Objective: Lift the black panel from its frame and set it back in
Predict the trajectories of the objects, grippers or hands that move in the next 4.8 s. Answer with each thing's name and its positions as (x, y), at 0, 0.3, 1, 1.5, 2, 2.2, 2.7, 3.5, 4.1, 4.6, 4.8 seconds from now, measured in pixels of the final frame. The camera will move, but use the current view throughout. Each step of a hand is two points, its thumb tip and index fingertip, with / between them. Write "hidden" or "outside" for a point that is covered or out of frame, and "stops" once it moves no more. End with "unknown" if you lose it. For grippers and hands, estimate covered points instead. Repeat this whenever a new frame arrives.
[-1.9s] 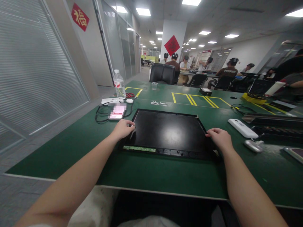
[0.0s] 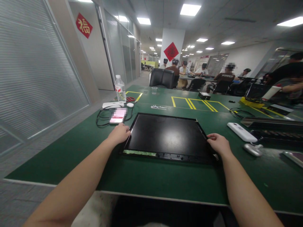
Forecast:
flat black panel: (168, 134) (168, 134) (167, 132) (166, 130) (166, 130) (166, 130) (166, 130) (165, 129) (165, 130) (166, 128) (165, 127)
left hand: (129, 131)/(128, 135) (129, 130)/(127, 134) (130, 127)/(128, 128) (134, 125)/(127, 125) (135, 122)/(130, 123) (134, 122)/(130, 119) (136, 125)/(134, 119) (137, 123)/(135, 122) (137, 124)/(135, 122) (136, 121)/(135, 119) (137, 123)/(135, 118)

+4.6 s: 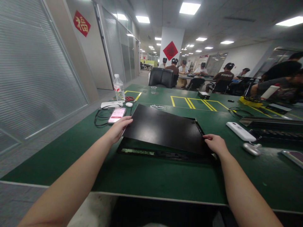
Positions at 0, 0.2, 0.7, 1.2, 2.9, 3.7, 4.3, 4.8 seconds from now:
flat black panel: (165, 127) (165, 127) (164, 125) (166, 122) hidden (225, 126) stops
left hand: (135, 121)/(134, 118) (135, 123)/(134, 117) (135, 124)/(134, 116) (133, 120)/(134, 112) (135, 129)/(134, 127) (136, 131)/(135, 129) stops
right hand: (206, 140)/(202, 138) (206, 140)/(202, 138) (205, 135)/(204, 134) (204, 133)/(206, 131) unknown

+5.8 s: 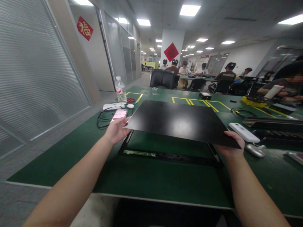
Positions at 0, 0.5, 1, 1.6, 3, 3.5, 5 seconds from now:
flat black panel: (179, 120) (166, 122) (163, 123) (163, 126) (167, 129) (167, 130) (168, 132)
left hand: (128, 118)/(132, 116) (123, 118)/(126, 111) (126, 121)/(130, 114) (126, 123)/(130, 117) (133, 129)/(132, 123) (133, 130)/(132, 124) (137, 131)/(135, 125)
right hand: (224, 132)/(219, 122) (213, 131)/(206, 131) (212, 133)/(210, 130) (210, 133)/(209, 132) (214, 133)/(213, 134) (211, 134)/(209, 136) (208, 136)/(207, 137)

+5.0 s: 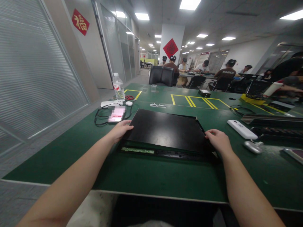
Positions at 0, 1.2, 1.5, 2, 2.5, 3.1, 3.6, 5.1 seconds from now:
left hand: (135, 128)/(134, 122) (136, 129)/(133, 123) (135, 128)/(133, 123) (135, 128)/(133, 123) (136, 126)/(133, 122) (134, 132)/(133, 128) (134, 132)/(133, 129) (135, 142)/(137, 132)

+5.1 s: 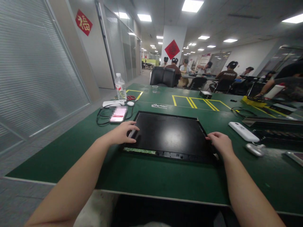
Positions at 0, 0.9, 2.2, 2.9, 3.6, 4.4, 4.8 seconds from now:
left hand: (137, 142)/(139, 132) (132, 146)/(136, 146) (131, 145)/(135, 146) (131, 128)/(129, 128) (129, 131)/(127, 135) (130, 124)/(128, 126) (133, 121)/(130, 123)

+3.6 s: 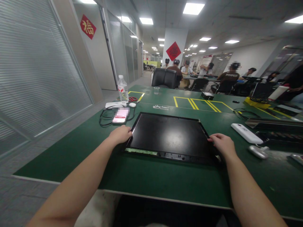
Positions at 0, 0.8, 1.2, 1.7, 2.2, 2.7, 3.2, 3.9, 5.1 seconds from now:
flat black panel: (170, 134) (169, 131) (169, 130) (168, 129) (169, 129) (169, 131) (170, 132) (170, 131) (177, 123)
left hand: (131, 132)/(129, 136) (132, 125)/(130, 127) (135, 122)/(132, 124) (135, 122)/(136, 123) (135, 127)/(134, 116) (141, 129)/(137, 125) (140, 131)/(139, 127) (137, 127)/(139, 124) (140, 120)/(140, 114)
right hand: (211, 136)/(209, 138) (212, 137)/(209, 138) (211, 137)/(209, 138) (211, 137)/(209, 138) (212, 137)/(210, 138) (212, 137)/(210, 138) (212, 137)/(210, 138) (211, 137)/(209, 138) (218, 131)/(213, 129)

